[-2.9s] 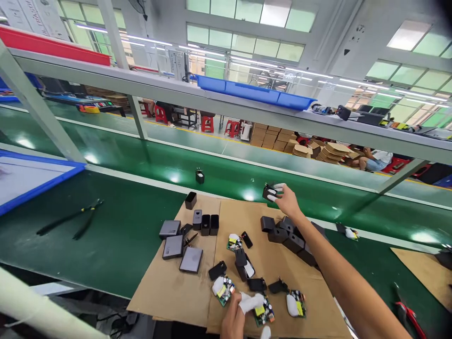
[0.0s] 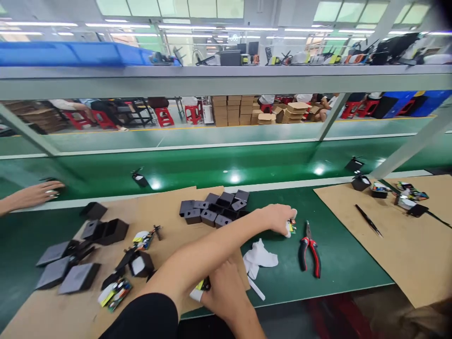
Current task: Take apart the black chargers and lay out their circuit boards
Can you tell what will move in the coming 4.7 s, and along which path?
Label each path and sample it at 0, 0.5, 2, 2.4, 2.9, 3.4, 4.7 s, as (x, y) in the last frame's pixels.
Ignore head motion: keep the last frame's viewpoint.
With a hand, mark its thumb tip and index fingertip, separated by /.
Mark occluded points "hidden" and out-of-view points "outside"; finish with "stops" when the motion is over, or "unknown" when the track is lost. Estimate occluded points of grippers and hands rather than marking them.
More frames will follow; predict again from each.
circuit board with white paste and plug cover: (203, 285) (218, 272) outside outside outside outside hidden
black charger casing: hidden (207, 223) outside outside outside outside outside
left hand: (289, 235)/(293, 221) (204, 227)/(207, 221) outside outside outside outside outside
right hand: (192, 287)/(195, 264) (204, 279)/(209, 266) unknown

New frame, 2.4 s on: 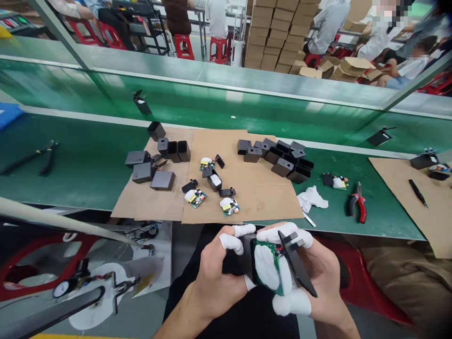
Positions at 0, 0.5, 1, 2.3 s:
circuit board with white paste and plug cover: (269, 266) (265, 264) (257, 258) hidden
black charger casing: (244, 257) (247, 256) (257, 261) (257, 233)
left hand: (262, 270)/(241, 260) (260, 267)/(243, 259) (268, 278)/(248, 245) (261, 246)/(246, 225)
right hand: (277, 325)/(273, 249) (266, 308)/(273, 248) (267, 304)/(269, 230) (267, 225)/(264, 207)

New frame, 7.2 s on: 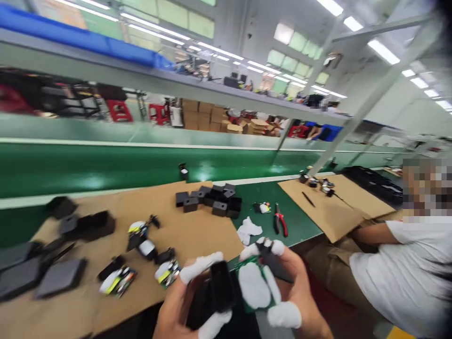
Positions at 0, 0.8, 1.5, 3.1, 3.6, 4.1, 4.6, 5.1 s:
circuit board with white paste and plug cover: (256, 285) (217, 303) (217, 296) hidden hidden (208, 268) (169, 300) hidden
black charger casing: hidden (200, 308) (201, 303) hidden hidden (207, 304) outside (180, 305)
right hand: (275, 332)/(257, 251) outside/(227, 273) outside/(226, 273) unknown

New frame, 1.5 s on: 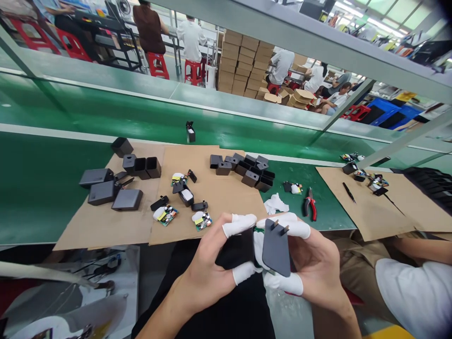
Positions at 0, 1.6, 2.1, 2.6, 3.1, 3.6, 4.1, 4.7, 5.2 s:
circuit board with white paste and plug cover: (262, 249) hidden hidden (247, 223) (216, 238) hidden hidden hidden hidden
black charger casing: (241, 249) hidden hidden (246, 252) (213, 272) (223, 244) (226, 246) (225, 247) (226, 250)

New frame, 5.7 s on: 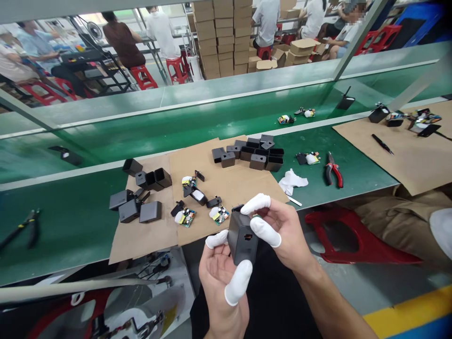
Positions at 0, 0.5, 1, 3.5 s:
black charger casing: (242, 238) (244, 231) (264, 204) (247, 196)
left hand: (242, 262)/(219, 237) (254, 250)/(225, 229) (262, 221)/(253, 206) (242, 242)/(238, 238)
right hand: (246, 221)/(246, 216) (256, 220)/(252, 210) (258, 213)/(265, 192) (247, 203)/(244, 195)

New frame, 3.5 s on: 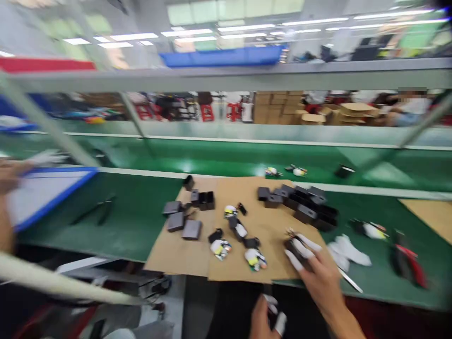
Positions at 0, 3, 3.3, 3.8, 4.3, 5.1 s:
black charger casing: (297, 250) hidden (321, 238) (310, 241) (303, 240) (306, 243)
circuit board with white paste and plug cover: (273, 172) (249, 159) (262, 181) (270, 214) (260, 203) (251, 188)
circuit board with white paste and plug cover: (297, 170) (254, 162) (265, 189) (272, 230) stops
left hand: (272, 304)/(267, 295) (254, 164)/(252, 161) (261, 190)/(266, 182) (268, 226)/(271, 217) (255, 209)/(262, 204) (252, 181)/(248, 169)

